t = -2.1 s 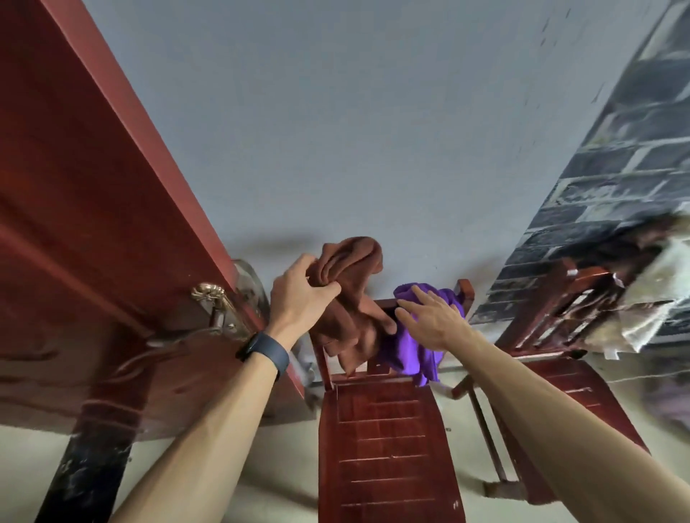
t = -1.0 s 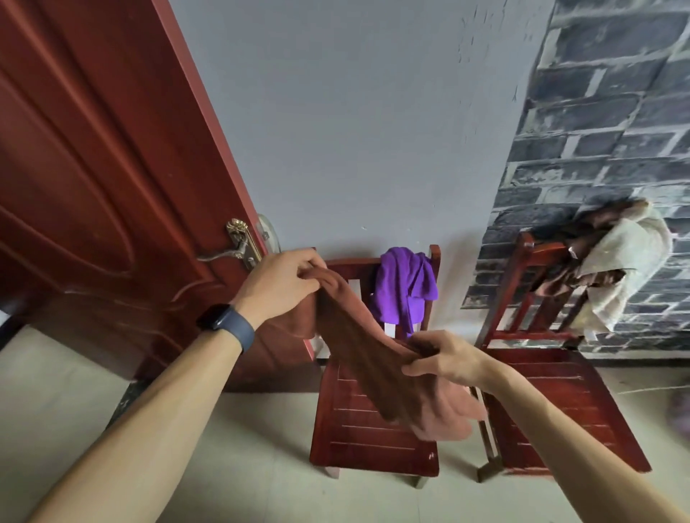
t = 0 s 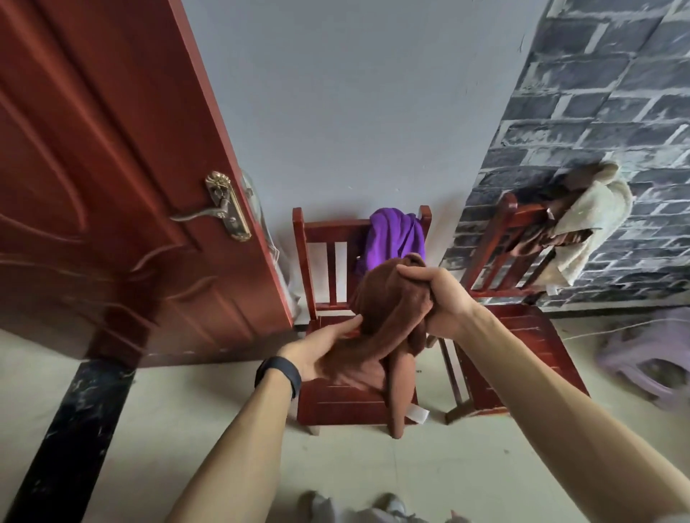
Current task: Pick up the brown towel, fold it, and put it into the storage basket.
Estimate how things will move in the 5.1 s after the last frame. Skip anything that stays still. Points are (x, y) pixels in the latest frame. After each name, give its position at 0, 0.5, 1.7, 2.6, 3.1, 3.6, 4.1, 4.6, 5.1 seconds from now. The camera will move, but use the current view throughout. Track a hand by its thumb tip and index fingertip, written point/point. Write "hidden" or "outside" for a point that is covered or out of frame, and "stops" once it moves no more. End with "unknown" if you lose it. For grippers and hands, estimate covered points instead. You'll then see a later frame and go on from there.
brown towel: (386, 329) (342, 333) (335, 325) (361, 375) (357, 416) (353, 368) stops
left hand: (369, 323)/(371, 347) (303, 309)/(302, 292) (259, 299)/(258, 279) (283, 378)/(277, 375) (282, 384)/(279, 381) (307, 331)/(305, 330) (311, 378)/(302, 376) (309, 406)/(299, 416) (303, 410)/(301, 418)
right hand: (395, 272)/(381, 283) (415, 330)/(410, 322) (419, 283)/(422, 287) (455, 371)/(443, 362) (432, 393)/(426, 384) (404, 334)/(405, 330) (397, 386)/(407, 387) (402, 410)/(404, 414) (399, 420)/(398, 423)

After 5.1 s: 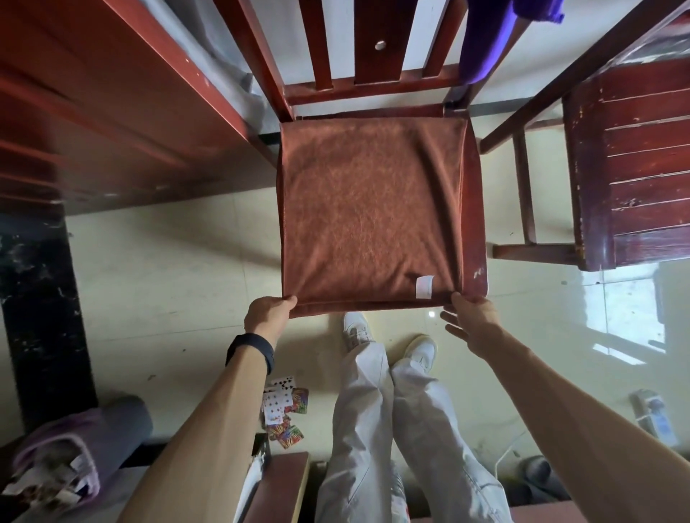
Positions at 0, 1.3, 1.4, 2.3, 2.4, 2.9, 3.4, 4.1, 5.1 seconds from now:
brown towel: (372, 213) (381, 227) (388, 229) (512, 425) (530, 390) (632, 289) (570, 344) (465, 233) (383, 260)
left hand: (294, 294)/(292, 308) (283, 304)/(284, 309) (276, 303)/(274, 306) (156, 374)/(218, 306) (196, 390)/(221, 298) unknown
right hand: (455, 296)/(451, 298) (485, 302)/(484, 307) (509, 297)/(512, 302) outside outside unknown

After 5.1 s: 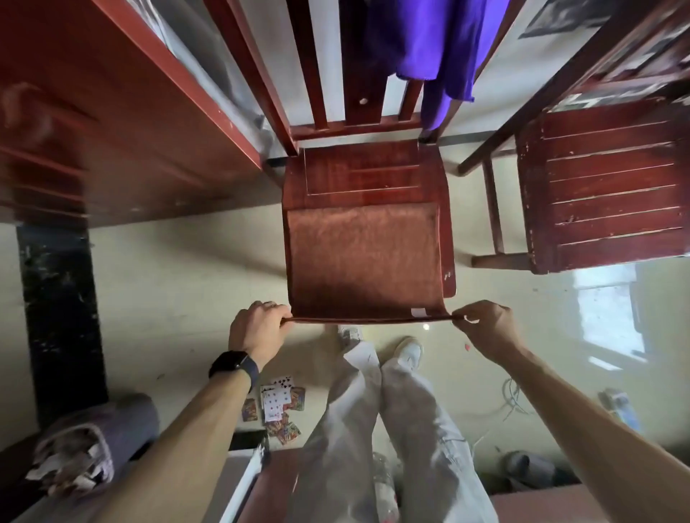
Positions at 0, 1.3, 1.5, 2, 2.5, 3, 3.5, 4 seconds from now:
brown towel: (367, 262) (363, 244) (362, 243) (363, 243) (384, 215) (383, 215) (387, 277) (388, 245)
left hand: (291, 318)/(290, 316) (290, 210)/(287, 212) (297, 216)/(286, 206) (333, 240)/(318, 216) (386, 200)/(402, 172) (365, 285)/(360, 290) (356, 342)/(343, 343) (359, 255)/(357, 257)
right hand: (453, 323)/(452, 320) (435, 201)/(437, 206) (433, 205)/(443, 207) (400, 233)/(412, 206) (392, 283)/(418, 270) (423, 275)/(428, 276) (423, 348)/(433, 345) (423, 253)/(428, 253)

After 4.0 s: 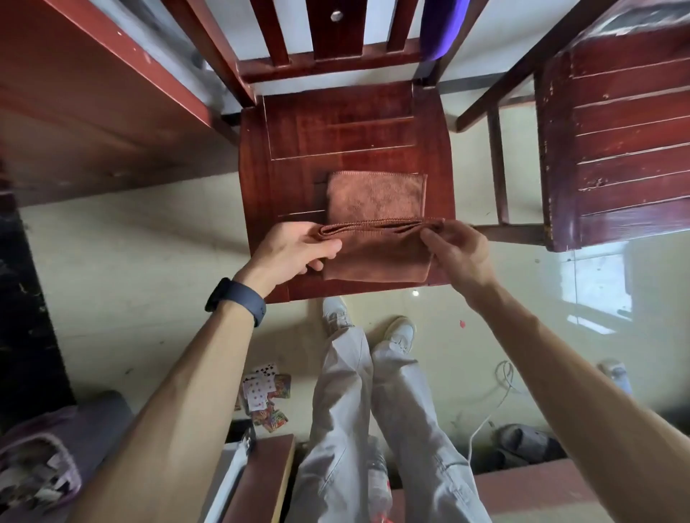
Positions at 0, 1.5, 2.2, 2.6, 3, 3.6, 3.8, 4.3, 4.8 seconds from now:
brown towel: (376, 226) (372, 217) (376, 222) (412, 237) outside hidden hidden hidden outside
left hand: (339, 242)/(336, 243) (351, 202)/(341, 166) (337, 210)/(328, 204) (366, 215)/(368, 200) outside unknown
right hand: (422, 236)/(427, 234) (405, 205)/(423, 177) (409, 220)/(417, 212) (464, 247)/(462, 230) outside unknown

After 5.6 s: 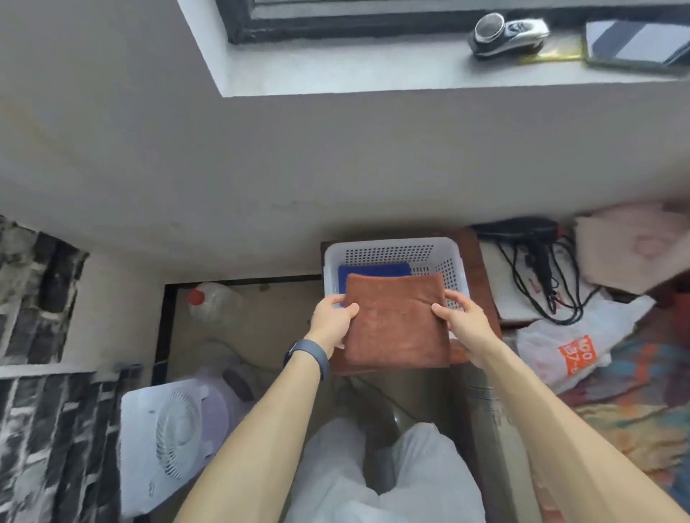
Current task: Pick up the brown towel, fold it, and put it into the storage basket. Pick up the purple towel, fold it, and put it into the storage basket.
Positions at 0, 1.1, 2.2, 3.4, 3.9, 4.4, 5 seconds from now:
brown towel: (396, 320) (384, 291) (380, 289) hidden hidden hidden hidden
left hand: (355, 304)/(350, 298) (375, 288)/(368, 264) (361, 300)/(360, 280) unknown
right hand: (433, 304)/(435, 292) (407, 275)/(413, 265) (400, 289)/(390, 268) unknown

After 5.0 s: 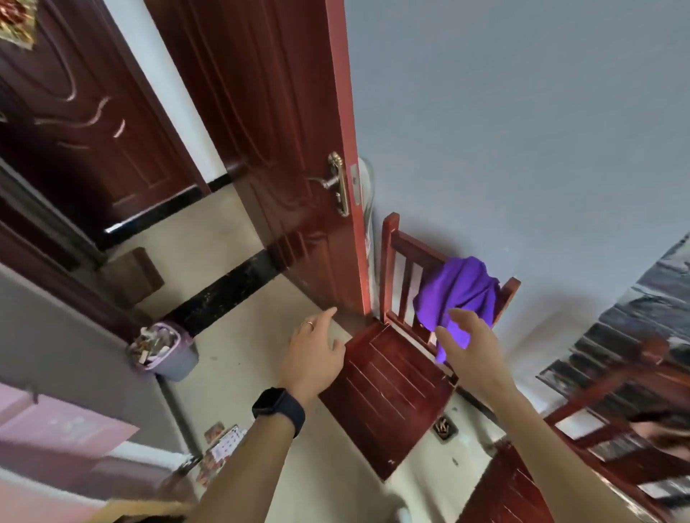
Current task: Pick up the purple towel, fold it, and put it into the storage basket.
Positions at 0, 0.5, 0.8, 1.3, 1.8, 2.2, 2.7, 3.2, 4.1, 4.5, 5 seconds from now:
purple towel: (458, 299) (458, 299) (452, 300) (385, 297) (329, 314) (326, 272) (313, 274) (313, 300) (341, 344) (332, 341) (321, 330)
left hand: (338, 336)/(333, 305) (399, 255)/(409, 233) (400, 266)/(420, 243) (382, 259)/(393, 266) (303, 271)/(299, 267) (287, 214)/(295, 209) (280, 234)/(285, 236) (287, 277)/(291, 282) (296, 290)/(294, 275) (303, 295)/(306, 289) (330, 265)/(334, 291)
right hand: (438, 330)/(447, 314) (445, 263)/(478, 264) (448, 277)/(469, 267) (381, 293)/(398, 279) (330, 302)/(335, 305) (363, 271)/(363, 266) (342, 250)/(339, 241) (345, 275)/(346, 271) (409, 387)/(404, 384) (413, 390)/(413, 395) (364, 373)/(334, 392)

